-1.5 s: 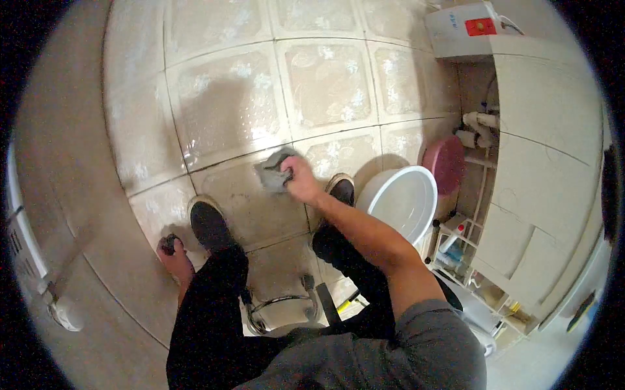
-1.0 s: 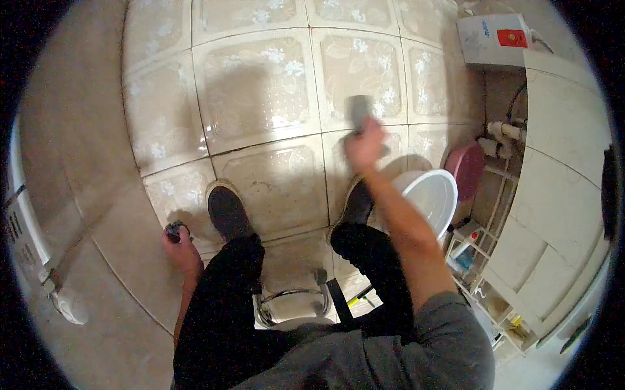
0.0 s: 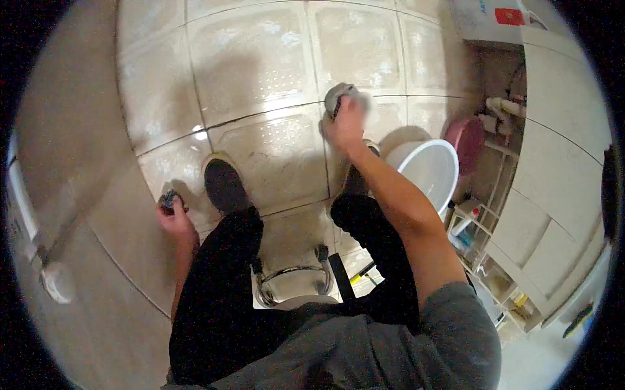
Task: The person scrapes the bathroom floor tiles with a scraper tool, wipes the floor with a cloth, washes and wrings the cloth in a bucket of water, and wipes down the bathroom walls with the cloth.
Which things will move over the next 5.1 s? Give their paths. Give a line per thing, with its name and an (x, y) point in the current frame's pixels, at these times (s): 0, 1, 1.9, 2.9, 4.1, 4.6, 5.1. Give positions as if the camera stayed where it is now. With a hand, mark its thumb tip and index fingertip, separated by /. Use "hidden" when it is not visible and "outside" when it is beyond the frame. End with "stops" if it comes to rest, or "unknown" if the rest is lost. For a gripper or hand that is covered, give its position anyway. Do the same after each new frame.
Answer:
gray cleaning cloth: (340, 100) (350, 148) (317, 209) (364, 190) (159, 171) (149, 120) (133, 151)
steel wool scrubber: (170, 202) (175, 240) (196, 272) (207, 286) (202, 270) stops
left hand: (176, 198)/(168, 198) (181, 237)/(172, 234) (202, 272)/(193, 267) (212, 287)/(205, 279) (209, 269)/(200, 263) (208, 270)/(197, 264) (211, 271)/(202, 266)
right hand: (333, 113)/(344, 98) (348, 149)/(350, 124) (335, 206)/(323, 184) (371, 184)/(369, 167) (170, 195)/(152, 184) (146, 107)/(148, 94) (120, 181)/(123, 157)

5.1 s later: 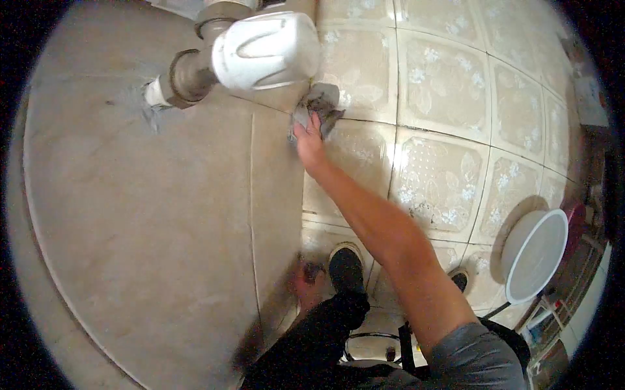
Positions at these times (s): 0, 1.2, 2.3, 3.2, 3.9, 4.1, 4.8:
gray cleaning cloth: (319, 107) (238, 125) (121, 7) (195, 121) (560, 288) (578, 300) (531, 249)
steel wool scrubber: (311, 271) (315, 267) (317, 249) hidden hidden (475, 340) (427, 245)
left hand: (320, 273)/(311, 264) (323, 268)/(311, 258) (320, 253)/(311, 247) outside (444, 375)/(452, 363) (451, 345)/(459, 328) (428, 260)/(428, 240)
right hand: (291, 126)/(301, 109) (237, 137)/(228, 103) (143, 107)/(132, 53) (133, 48)/outside unknown

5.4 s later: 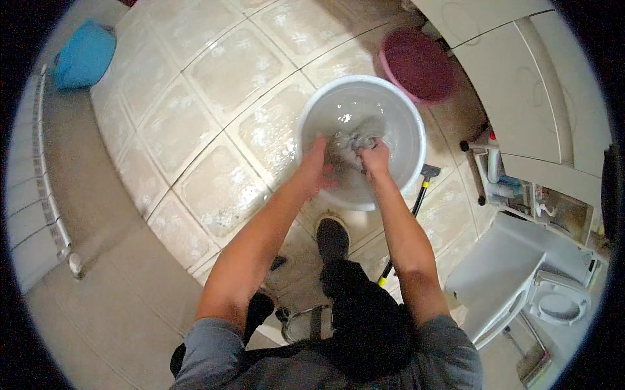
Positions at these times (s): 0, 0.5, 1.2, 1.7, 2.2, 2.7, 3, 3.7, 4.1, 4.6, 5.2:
gray cleaning cloth: (354, 145) (347, 133) (352, 141) (345, 149) (358, 146) (353, 147) (347, 165) (361, 147) (365, 147) (370, 148) (366, 141)
left hand: (327, 138)/(337, 145) (343, 128)/(360, 131) (334, 125)/(354, 134) (354, 125)/(366, 132) (328, 134)/(330, 141) (347, 138)/(357, 139) (341, 143)/(355, 144) (346, 161)/(349, 126) (358, 150)/(356, 120) (380, 133)/(375, 122) (371, 133)/(358, 121)
right hand: (358, 147)/(366, 137) (345, 136)/(350, 141) (351, 144)/(365, 133) (349, 135)/(350, 138) (370, 144)/(384, 134) (331, 153)/(336, 151) (354, 130)/(355, 139) (377, 145)/(368, 129) (392, 133)/(363, 136) (366, 161)/(353, 144) (355, 155)/(360, 138)

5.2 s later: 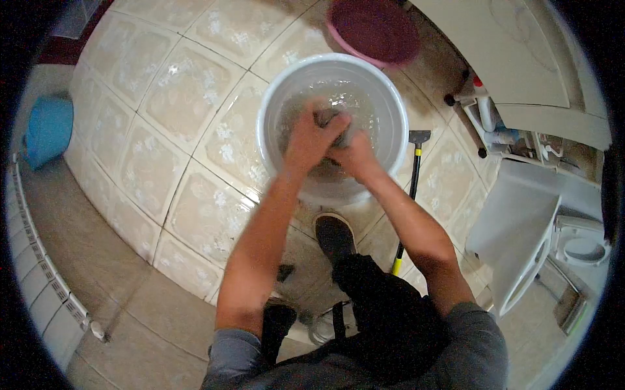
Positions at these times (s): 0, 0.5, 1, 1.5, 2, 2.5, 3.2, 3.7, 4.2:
gray cleaning cloth: (333, 127) (336, 161) (333, 145) (330, 126) (226, 315) outside outside outside outside
left hand: (335, 117)/(318, 107) (353, 115)/(352, 107) (326, 129)/(322, 123) (313, 136)/(300, 124) outside outside outside outside outside
right hand: (325, 146)/(325, 125) (315, 162)/(316, 153) (328, 154)/(323, 152) (328, 169)/(334, 147) (268, 330)/(255, 308) outside outside outside outside

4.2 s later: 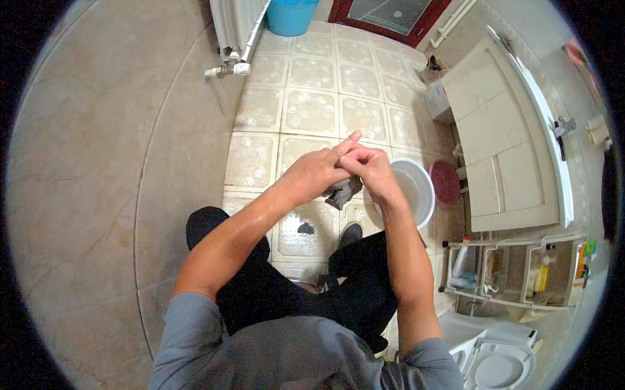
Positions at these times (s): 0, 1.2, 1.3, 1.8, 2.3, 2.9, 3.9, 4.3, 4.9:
gray cleaning cloth: (343, 191) (330, 190) (332, 192) (306, 179) (318, 148) (357, 178) (355, 186) (331, 174) (329, 173)
left hand: (342, 175)/(352, 165) (331, 179)/(333, 177) (331, 181)/(332, 179) (296, 163)/(302, 159) (298, 152)/(304, 126) (340, 154)/(348, 149) (323, 126)/(324, 125) (191, 228)/(190, 227) (238, 355)/(224, 355)
right hand: (344, 161)/(340, 157) (356, 152)/(358, 152) (361, 149)/(362, 149) (408, 142)/(405, 142) (409, 145)/(406, 145) (365, 139)/(366, 138) (348, 149)/(355, 136) (325, 129)/(329, 120) (319, 125)/(324, 119)

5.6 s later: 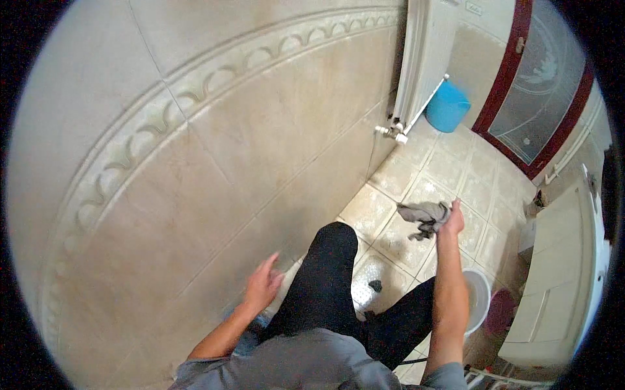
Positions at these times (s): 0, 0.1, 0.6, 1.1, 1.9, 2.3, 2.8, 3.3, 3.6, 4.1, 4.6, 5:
gray cleaning cloth: (426, 216) (408, 194) (227, 132) (365, 24) (379, 1) (376, 94) (377, 85) (402, 32) (386, 108) (398, 39) (384, 121) (404, 34)
left hand: (282, 281)/(276, 258) (307, 251)/(302, 225) (275, 242)/(265, 222) (265, 280)/(258, 269) (269, 269)/(266, 264) (293, 234)/(292, 226) (393, 206)/(396, 201) (395, 204)/(399, 196) (395, 211)/(398, 203) (395, 212)/(398, 205) (395, 208)/(398, 201) (397, 207)/(399, 203)
right hand: (456, 198)/(449, 201) (449, 175)/(440, 176) (210, 160)/(203, 141) (356, 21)/(366, 9) (371, 11)/outside (373, 86)/(390, 85) (384, 76)/(393, 69) (399, 41)/(409, 32) (394, 99)/(401, 94) (407, 34)/(409, 33) (396, 107)/(397, 108) (410, 39)/(410, 31)

